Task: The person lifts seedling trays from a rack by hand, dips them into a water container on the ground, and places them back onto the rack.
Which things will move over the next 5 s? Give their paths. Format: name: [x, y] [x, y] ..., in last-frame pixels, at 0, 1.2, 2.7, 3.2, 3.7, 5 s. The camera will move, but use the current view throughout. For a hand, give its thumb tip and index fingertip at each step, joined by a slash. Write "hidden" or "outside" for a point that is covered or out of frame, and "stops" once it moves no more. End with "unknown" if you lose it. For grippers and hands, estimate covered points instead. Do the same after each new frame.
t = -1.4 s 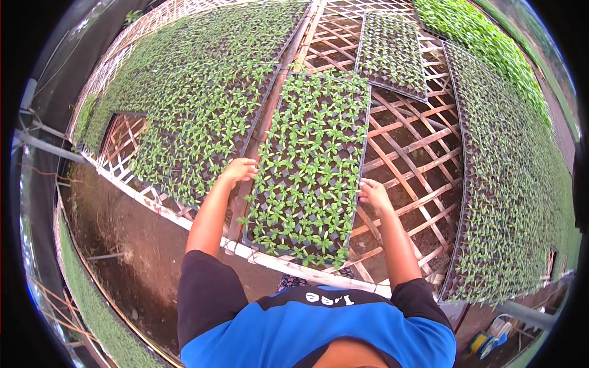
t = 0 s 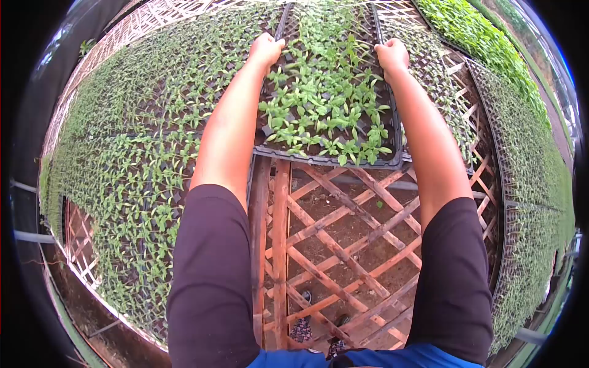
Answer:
black seedling tray: [433, 87] [430, 88] hidden hidden outside [473, 342]
left hand: [285, 43]/[274, 48] [279, 311]/[285, 296] unknown
right hand: [380, 49]/[383, 48] [434, 145]/[432, 149] unknown

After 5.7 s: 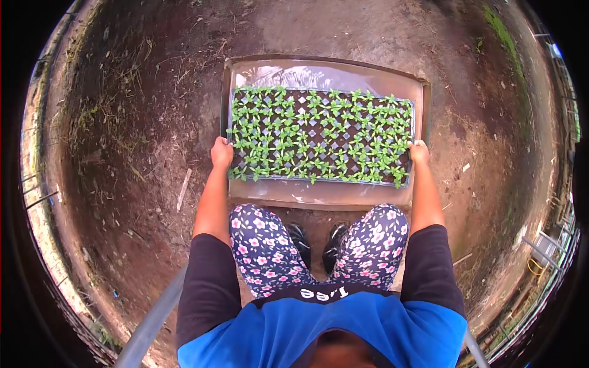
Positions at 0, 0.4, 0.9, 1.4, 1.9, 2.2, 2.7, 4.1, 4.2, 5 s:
black seedling tray: [321, 134] [320, 136] [322, 136] [319, 135] [318, 134] [318, 134] [322, 136] [361, 101] outside outside
left hand: [231, 144]/[225, 144] [229, 146]/[226, 139] [233, 148]/[232, 137] [233, 147]/[231, 137] [233, 143]/[231, 137] [232, 144]/[231, 138] [232, 143]/[231, 137] [114, 135]/[114, 143] [33, 136]/[44, 127] outside
right hand: [409, 142]/[412, 146] [412, 149]/[413, 144] [411, 152]/[407, 144] [411, 151]/[408, 144] [411, 149]/[407, 144] [407, 147]/[406, 143] [411, 150]/[408, 145] [538, 125]/[537, 125] unknown

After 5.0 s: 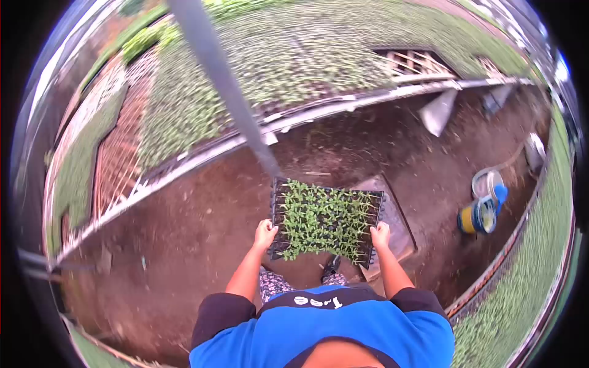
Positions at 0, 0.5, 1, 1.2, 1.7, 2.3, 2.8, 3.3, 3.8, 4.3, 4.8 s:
black seedling tray: [326, 222] [151, 298] [89, 261] [77, 219] [92, 161] [112, 160] [101, 154] [114, 157] [95, 143] [114, 112] [117, 109]
left hand: [277, 230]/[270, 231] [148, 326]/[148, 331] [93, 289]/[94, 294] [83, 243]/[85, 246] [112, 193]/[112, 197] [83, 172]/[84, 171] [99, 143]/[102, 140] [106, 172]/[108, 172] [95, 154]/[94, 153] [110, 111]/[109, 112] [108, 111]/[109, 109]
right hand: [372, 230]/[377, 233] [151, 263]/[155, 259] [74, 214]/[75, 207] [68, 172]/[68, 166] [92, 126]/[91, 123] [114, 119]/[115, 117] [113, 131]/[114, 128] [130, 147]/[131, 147] [110, 131]/[111, 130] [127, 91]/[129, 89] [136, 93]/[139, 90]

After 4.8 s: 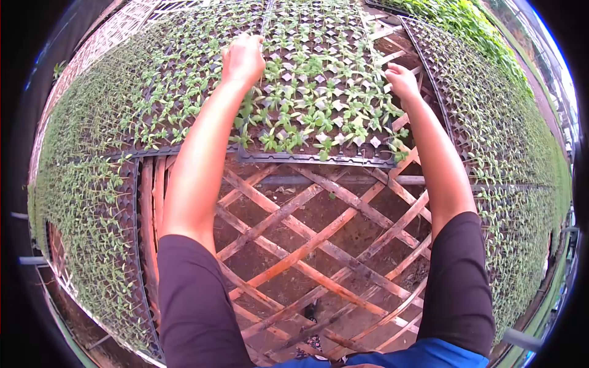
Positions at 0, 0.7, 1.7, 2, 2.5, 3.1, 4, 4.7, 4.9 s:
black seedling tray: [318, 78] [324, 63] [349, 66] [349, 66] [349, 66] [349, 66] [349, 66] hidden hidden
black seedling tray: [499, 258] [499, 258] [499, 258] [459, 310] [527, 266] [537, 224] outside [454, 339] [449, 329]
left hand: [257, 50]/[260, 42] [295, 158]/[304, 144] outside outside outside [472, 283]/[485, 282] outside [465, 326]/[466, 325] [462, 311]/[462, 310]
right hand: [385, 75]/[387, 67] [393, 117]/[388, 113] outside outside/[457, 367] unknown

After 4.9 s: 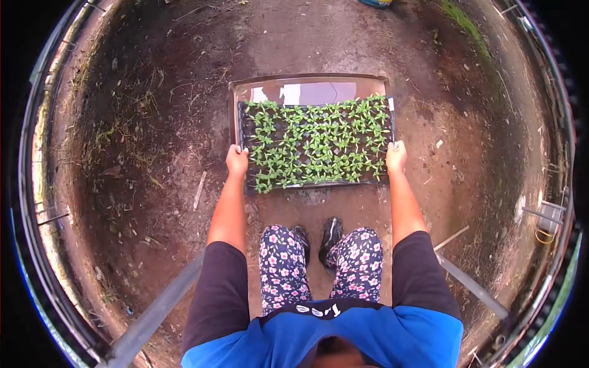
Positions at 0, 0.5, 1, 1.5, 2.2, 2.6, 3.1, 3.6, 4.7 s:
black seedling tray: [317, 144] [310, 140] [310, 142] [311, 143] [311, 143] [311, 143] [314, 139] [340, 132] outside
left hand: [246, 150]/[240, 155] [242, 150]/[238, 150] [234, 151]/[235, 152] [234, 145]/[238, 150] [235, 145]/[239, 151] [234, 146]/[237, 151] [253, 143]/[247, 148] [99, 183]/[96, 191] outside
right hand: [391, 144]/[394, 148] [383, 140]/[387, 144] [392, 146]/[393, 146] [387, 148]/[385, 144] [384, 146]/[383, 145] [386, 142]/[387, 141] [374, 128]/[373, 129] [536, 140]/[533, 132] outside

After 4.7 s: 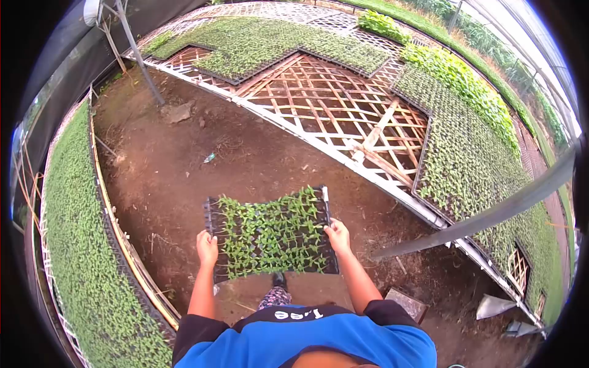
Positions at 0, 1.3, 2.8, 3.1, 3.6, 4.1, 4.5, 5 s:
black seedling tray: [270, 236] [313, 89] [315, 84] [296, 78] [286, 79] stops
left hand: [216, 239]/[210, 242] [294, 54]/[289, 51] [292, 79]/[287, 80] [279, 61]/[274, 62] [269, 60]/[268, 59] [281, 64]/[281, 62] [307, 72]/[307, 69] [354, 98]/[357, 95]
right hand: [328, 229]/[333, 233] [350, 112]/[352, 115] [333, 68]/[334, 68] [316, 65]/[318, 65] [307, 82]/[309, 82] [299, 85]/[301, 85] [328, 86]/[330, 89] [407, 104]/[405, 106]

